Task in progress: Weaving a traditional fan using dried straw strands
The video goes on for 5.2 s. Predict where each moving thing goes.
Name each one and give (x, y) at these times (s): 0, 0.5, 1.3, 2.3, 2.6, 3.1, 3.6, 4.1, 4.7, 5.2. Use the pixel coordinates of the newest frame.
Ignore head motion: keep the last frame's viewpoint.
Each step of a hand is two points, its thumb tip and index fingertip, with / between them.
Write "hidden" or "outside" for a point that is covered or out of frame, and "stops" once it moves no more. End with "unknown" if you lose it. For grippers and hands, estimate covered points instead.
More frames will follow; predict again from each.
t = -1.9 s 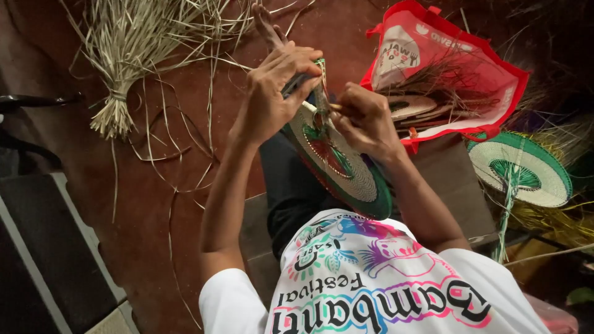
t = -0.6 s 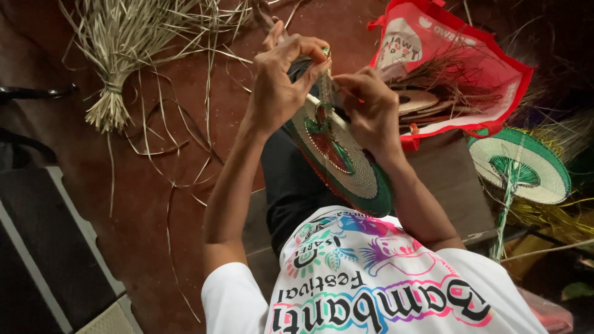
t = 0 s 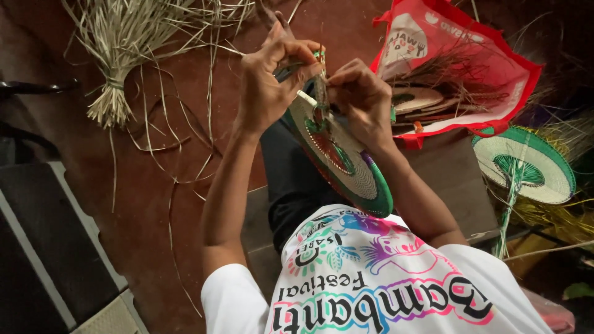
round woven fan with green and orange trim: (332, 150) (332, 151) (331, 150) (329, 148) (331, 149) (339, 146) (326, 157) (317, 156) (319, 163) (323, 167)
small thin wooden pick: hidden hidden hidden hidden hidden hidden hidden hidden (325, 84) (332, 99)
left hand: (321, 71)/(313, 65) (326, 78)/(318, 87) (319, 61)/(311, 62) (314, 69)/(308, 74) (317, 72)/(306, 68) (332, 66)/(318, 36) (316, 66)/(317, 41) (299, 47)/(303, 40) (305, 61)/(305, 56) (317, 73)/(316, 65)
right hand: (330, 97)/(332, 87) (323, 90)/(330, 84) (322, 89)/(328, 84) (317, 87)/(323, 81) (333, 104)/(335, 107) (345, 88)/(342, 64) (328, 98)/(318, 80) (310, 93)/(302, 81) (307, 105)/(305, 89) (313, 116)/(309, 95)

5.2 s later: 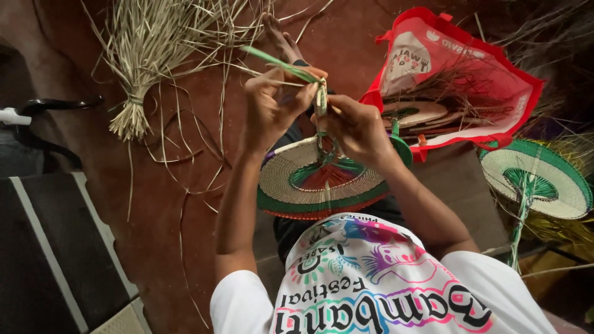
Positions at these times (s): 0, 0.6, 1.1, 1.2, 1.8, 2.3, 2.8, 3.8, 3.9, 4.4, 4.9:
small thin wooden pick: (336, 109) hidden hidden hidden hidden hidden (328, 96) (329, 90) (329, 87) (321, 90) (317, 92)
left hand: (322, 85)/(321, 77) (312, 87)/(315, 78) (312, 88)/(311, 78) (312, 86)/(311, 79) (312, 93)/(267, 48) (318, 99)/(318, 85) (317, 89)/(319, 86) (319, 90)/(316, 80) (313, 81)/(299, 77) (313, 105)/(308, 109) (312, 97)/(303, 101)
right hand: (318, 125)/(314, 105) (318, 128)/(319, 109) (330, 99)/(328, 84) (321, 97)/(320, 87) (388, 122)/(357, 77) (350, 97)/(336, 84) (337, 108)/(331, 94) (333, 98)/(331, 90) (334, 93)/(330, 86) (328, 100)/(321, 90) (323, 102)/(318, 92)

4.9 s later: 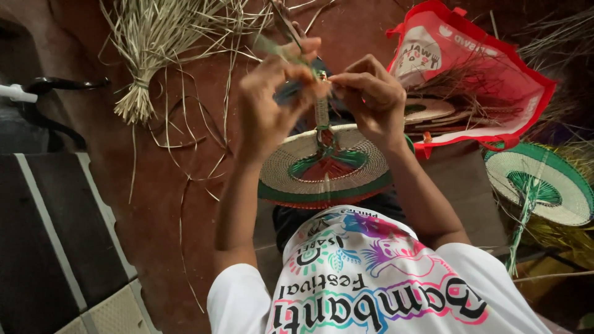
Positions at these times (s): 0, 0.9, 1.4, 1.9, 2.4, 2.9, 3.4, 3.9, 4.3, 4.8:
small thin wooden pick: (329, 82) (332, 85) (338, 95) hidden hidden hidden hidden hidden hidden (326, 90)
left hand: (325, 85)/(316, 89) (315, 73)/(307, 70) (327, 80)/(319, 79) (337, 93)/(330, 84) (326, 90)/(300, 85) (323, 93)/(322, 80) (322, 95)/(319, 84) (329, 99)/(328, 83) (322, 85)/(317, 82) (321, 85)/(316, 80)
right hand: (335, 93)/(331, 81) (340, 89)/(337, 85) (336, 104)/(341, 95) (340, 93)/(348, 96) (336, 130)/(337, 130) (336, 136)/(334, 128) (342, 121)/(347, 122) (345, 92)/(343, 88) (351, 98)/(342, 78) (341, 109)/(332, 92)

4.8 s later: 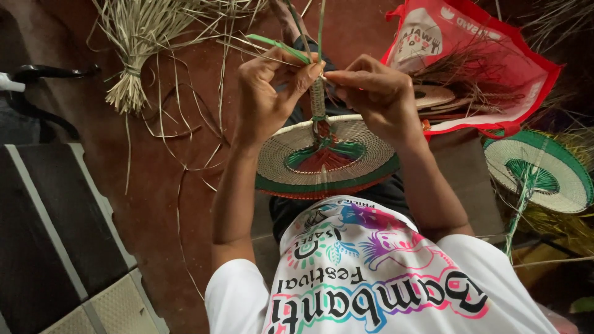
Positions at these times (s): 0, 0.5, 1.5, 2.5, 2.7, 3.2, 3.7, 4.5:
small thin wooden pick: (324, 77) (326, 81) hidden (347, 71) (349, 72) (343, 81) (338, 90) hidden
left hand: (319, 72)/(314, 66) (317, 73)/(315, 63) (324, 65)/(315, 71) (326, 56)/(319, 54) (328, 59)/(324, 58) (335, 59)/(331, 55) (334, 65)/(328, 59) (335, 68)/(323, 63)
right hand: (339, 98)/(330, 80) (326, 94)/(331, 84) (326, 82)/(331, 73) (342, 86)/(355, 78) (343, 87)/(356, 77) (338, 81)/(346, 80) (337, 98)/(333, 96) (341, 108)/(345, 113)

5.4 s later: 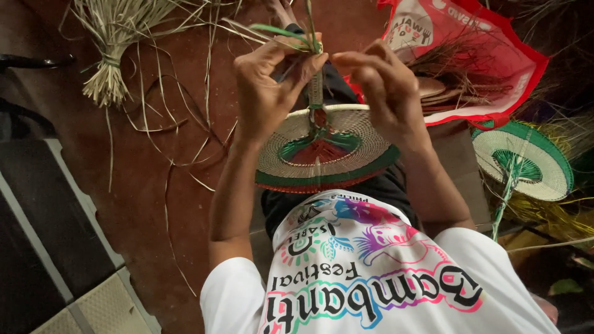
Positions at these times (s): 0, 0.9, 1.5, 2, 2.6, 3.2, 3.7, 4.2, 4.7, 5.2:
small thin wooden pick: hidden hidden (321, 66) hidden hidden (318, 65) (323, 70) (329, 65) (339, 62) hidden
left hand: (321, 60)/(316, 47) (319, 58)/(314, 43) (317, 62)/(314, 43) (308, 50)/(296, 40) (317, 59)/(303, 62) (312, 60)/(303, 59) (315, 58)/(306, 61) (318, 60)/(310, 61) (321, 59)/(311, 62) (321, 64)/(315, 64)
right hand: (356, 72)/(338, 62) (332, 85)/(324, 67) (326, 75)/(328, 73) (326, 77)/(328, 68) (323, 78)/(325, 68) (322, 76)/(324, 72) (327, 81)/(333, 78) (327, 77)/(336, 74) (331, 74)/(342, 68) (320, 77)/(331, 73)

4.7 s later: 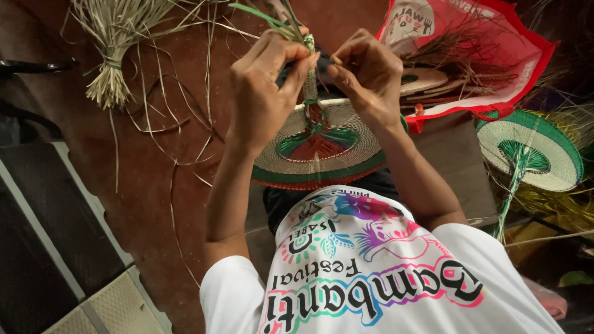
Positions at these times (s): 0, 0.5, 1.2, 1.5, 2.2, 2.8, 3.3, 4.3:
round woven fan with green and orange trim: (317, 143) (319, 143) (306, 135) (306, 131) (311, 134) (304, 153) (286, 151) (289, 162)
small thin wooden pick: (334, 59) hidden hidden hidden hidden hidden hidden (330, 72)
left hand: (315, 56)/(305, 60) (316, 61)/(309, 62) (280, 64)/(246, 41) (294, 61)/(276, 47) (297, 71)/(284, 40) (316, 68)/(304, 34) (268, 59)/(259, 41) (265, 59)/(272, 52)
right hand: (326, 72)/(337, 65) (315, 75)/(326, 71) (374, 137)/(378, 126) (368, 138)/(370, 131) (335, 143)/(338, 133) (356, 118)/(352, 104) (322, 94)/(321, 83) (294, 68)/(297, 64)

